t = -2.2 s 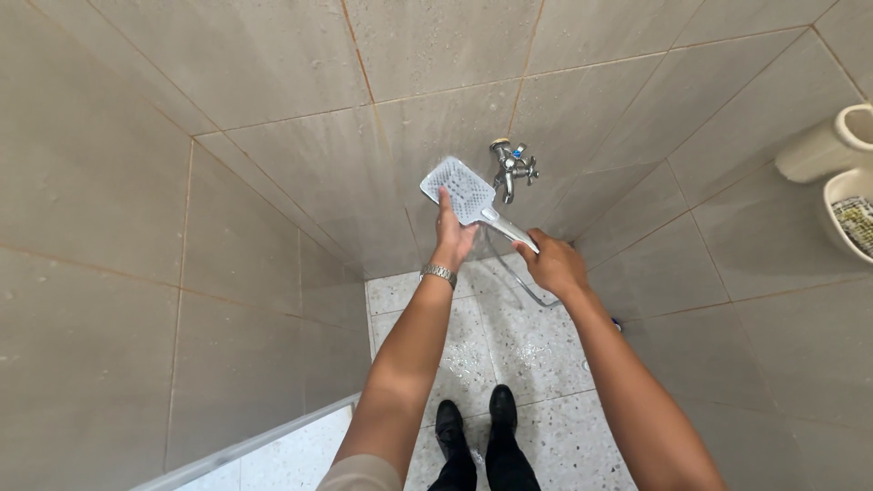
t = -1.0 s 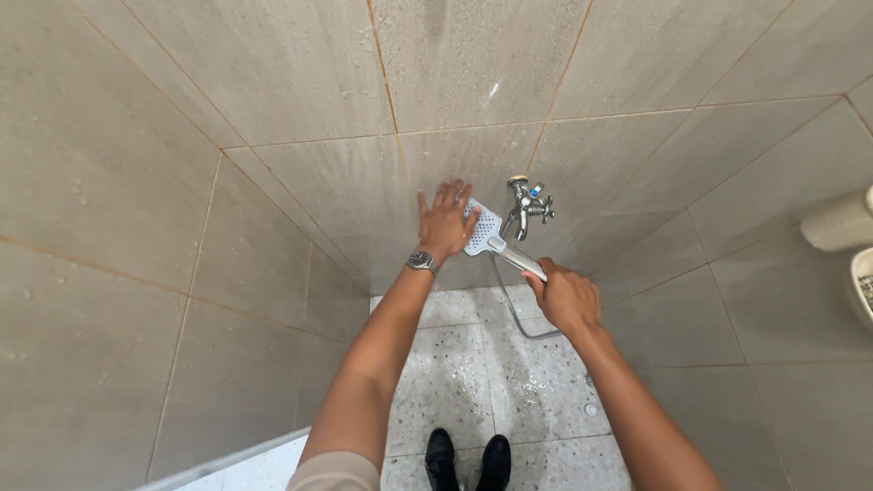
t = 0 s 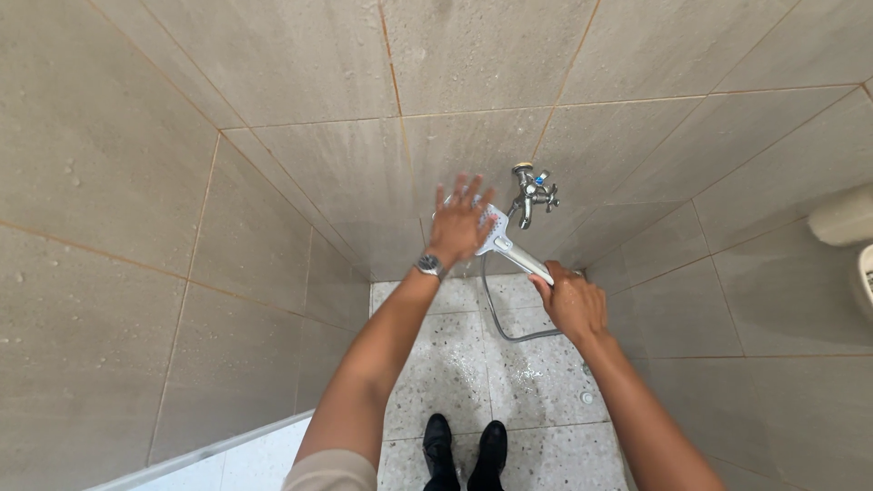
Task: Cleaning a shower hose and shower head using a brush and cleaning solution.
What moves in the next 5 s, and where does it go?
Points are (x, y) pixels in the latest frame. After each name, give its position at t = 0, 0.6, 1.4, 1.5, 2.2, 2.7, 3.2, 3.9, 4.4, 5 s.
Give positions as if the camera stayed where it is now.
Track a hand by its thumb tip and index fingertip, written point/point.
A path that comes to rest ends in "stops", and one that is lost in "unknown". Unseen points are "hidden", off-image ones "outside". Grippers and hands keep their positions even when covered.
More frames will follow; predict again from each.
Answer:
chrome handheld shower head with hose: (490, 229) (487, 203) (612, 229) (629, 230) (639, 235) (577, 230) (530, 230) (499, 239) (489, 246) (504, 244)
chrome tap knob with blue cap: (539, 180) (539, 180) (539, 180) (539, 180) (547, 186) (552, 189) (530, 174) (509, 153) stops
left hand: (497, 217)/(498, 186) (497, 218)/(511, 222) (529, 201)/(527, 195) (524, 197)/(519, 195) (519, 218)/(513, 212) (551, 195)/(524, 199) (545, 162)/(524, 161) (525, 237)/(524, 208) (502, 224)/(501, 227) (499, 217)/(497, 223)
right hand: (532, 278)/(546, 271) (525, 277)/(536, 271) (582, 298)/(580, 317) (597, 300)/(592, 319) (612, 300)/(593, 318) (561, 278)/(540, 287) (511, 272)/(490, 280) (476, 286)/(461, 298) (471, 295)/(462, 307) (497, 257)/(486, 260)

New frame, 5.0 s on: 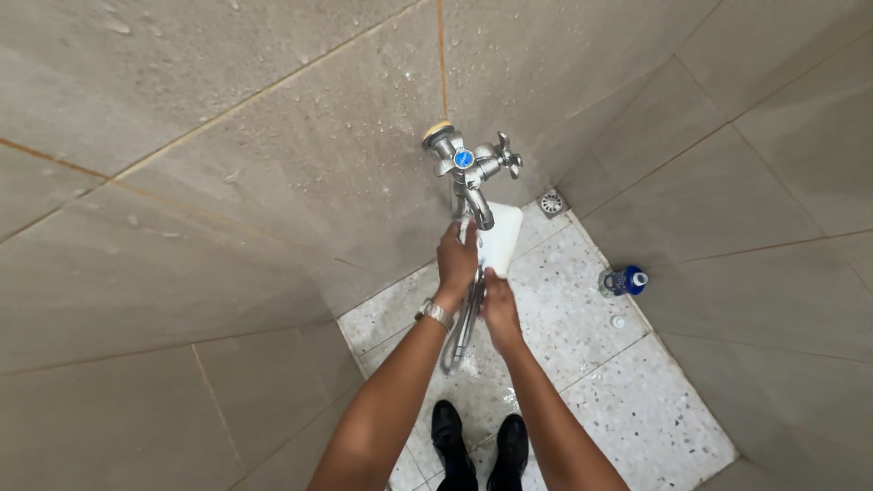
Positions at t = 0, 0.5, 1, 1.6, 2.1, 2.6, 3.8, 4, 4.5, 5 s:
chrome handheld shower head with hose: (492, 248) (475, 260) (473, 261) (470, 256) (475, 245) (490, 254) (479, 252) (476, 247) stops
left hand: (474, 220)/(473, 225) (459, 224)/(458, 232) (452, 225)/(456, 236) (450, 223)/(456, 238) (465, 227)/(456, 234) (483, 249)/(465, 239) (480, 278)/(446, 249) (481, 276)/(441, 248) (478, 273)/(440, 247) (480, 272)/(432, 250)
right hand: (492, 270)/(480, 275) (478, 238)/(493, 202) (485, 231)/(478, 196) (477, 229)/(479, 229) (503, 217)/(491, 229) (511, 226)/(507, 236) (500, 245)/(487, 196) (492, 247)/(491, 201) (472, 257)/(475, 236) (495, 217)/(494, 217)

